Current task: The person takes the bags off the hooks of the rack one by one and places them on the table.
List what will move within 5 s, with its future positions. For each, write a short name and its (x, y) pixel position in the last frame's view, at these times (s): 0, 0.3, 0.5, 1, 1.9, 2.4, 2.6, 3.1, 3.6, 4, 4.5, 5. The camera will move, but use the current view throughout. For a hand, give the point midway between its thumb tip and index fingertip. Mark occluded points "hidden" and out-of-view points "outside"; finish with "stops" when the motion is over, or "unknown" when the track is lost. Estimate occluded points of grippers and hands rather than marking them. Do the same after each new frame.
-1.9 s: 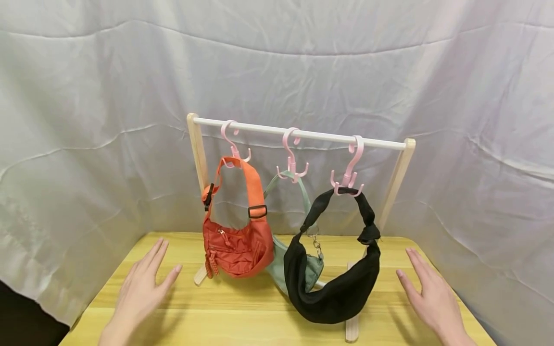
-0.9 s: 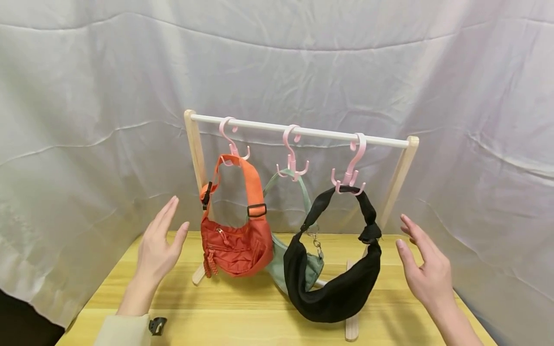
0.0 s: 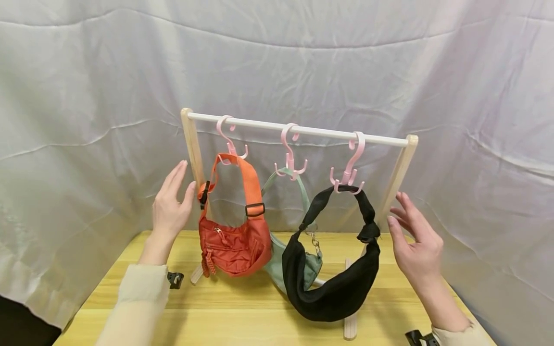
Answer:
wooden rack with white rail: (293, 193) (293, 193) (293, 193) (291, 192) (288, 193) (283, 195) (281, 196) (279, 197) (276, 197) stops
left hand: (193, 173) (196, 170) (197, 170) (198, 170) (197, 170) (197, 170) (196, 169) (196, 171) (196, 171) (195, 171) (190, 165) (188, 151)
right hand: (397, 206) (393, 207) (391, 207) (390, 208) (391, 208) (392, 206) (391, 205) (392, 204) (393, 204) (394, 204) (383, 200) (341, 192)

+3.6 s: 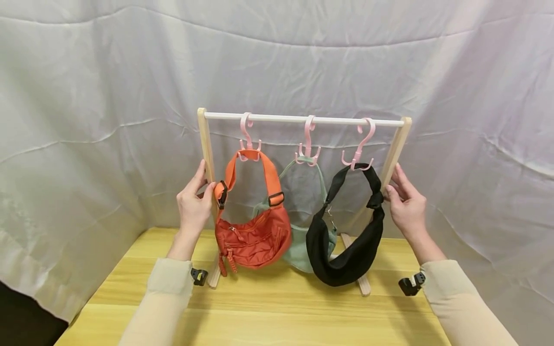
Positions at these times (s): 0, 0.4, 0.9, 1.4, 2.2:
left hand: (212, 172) (212, 171) (213, 166) (218, 151) (245, 130)
right hand: (392, 176) (393, 176) (395, 172) (370, 170) (327, 165)

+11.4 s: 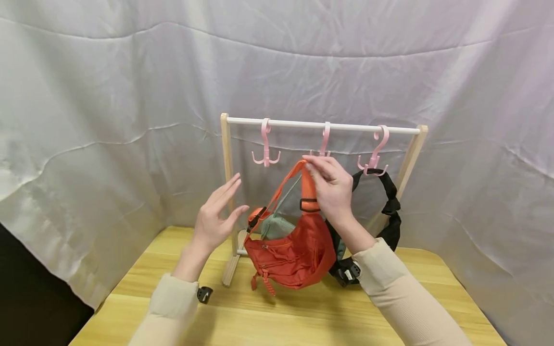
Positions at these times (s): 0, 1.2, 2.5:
left hand: (246, 193) (252, 237) (255, 242)
right hand: (306, 161) (313, 164) (334, 174)

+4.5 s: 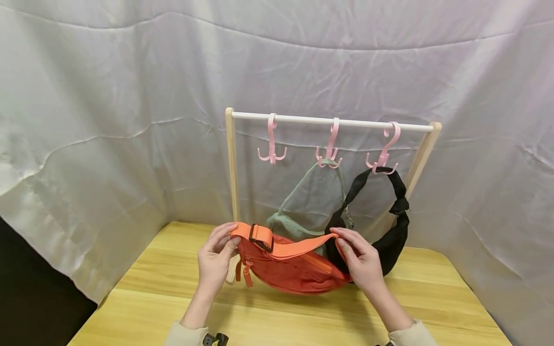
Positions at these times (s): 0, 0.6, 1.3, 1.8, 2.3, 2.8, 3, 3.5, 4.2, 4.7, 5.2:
orange shoulder bag: (293, 263) (286, 272) (281, 270) (278, 269) (273, 274) (257, 276) (247, 276) (219, 275) (196, 269) stops
left hand: (240, 233) (236, 232) (231, 230) (227, 229) (222, 233) (202, 237) (191, 237) (166, 236) (150, 231) (147, 231) (153, 234)
right hand: (337, 236) (340, 253) (330, 283) (324, 285) (325, 283) (309, 276) (299, 273) (273, 266) (245, 259) (236, 255) (237, 253)

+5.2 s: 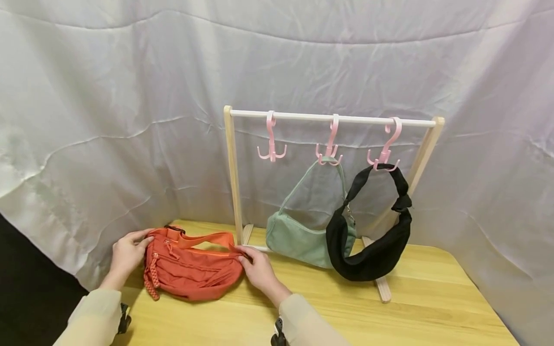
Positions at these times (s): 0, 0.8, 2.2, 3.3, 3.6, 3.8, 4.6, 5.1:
left hand: (154, 234) (154, 242) (159, 240) (201, 225) (219, 220) (231, 216) (273, 195) (297, 181)
right hand: (238, 252) (235, 256) (243, 251) (274, 241) (285, 234) (294, 228) (336, 184) (360, 153)

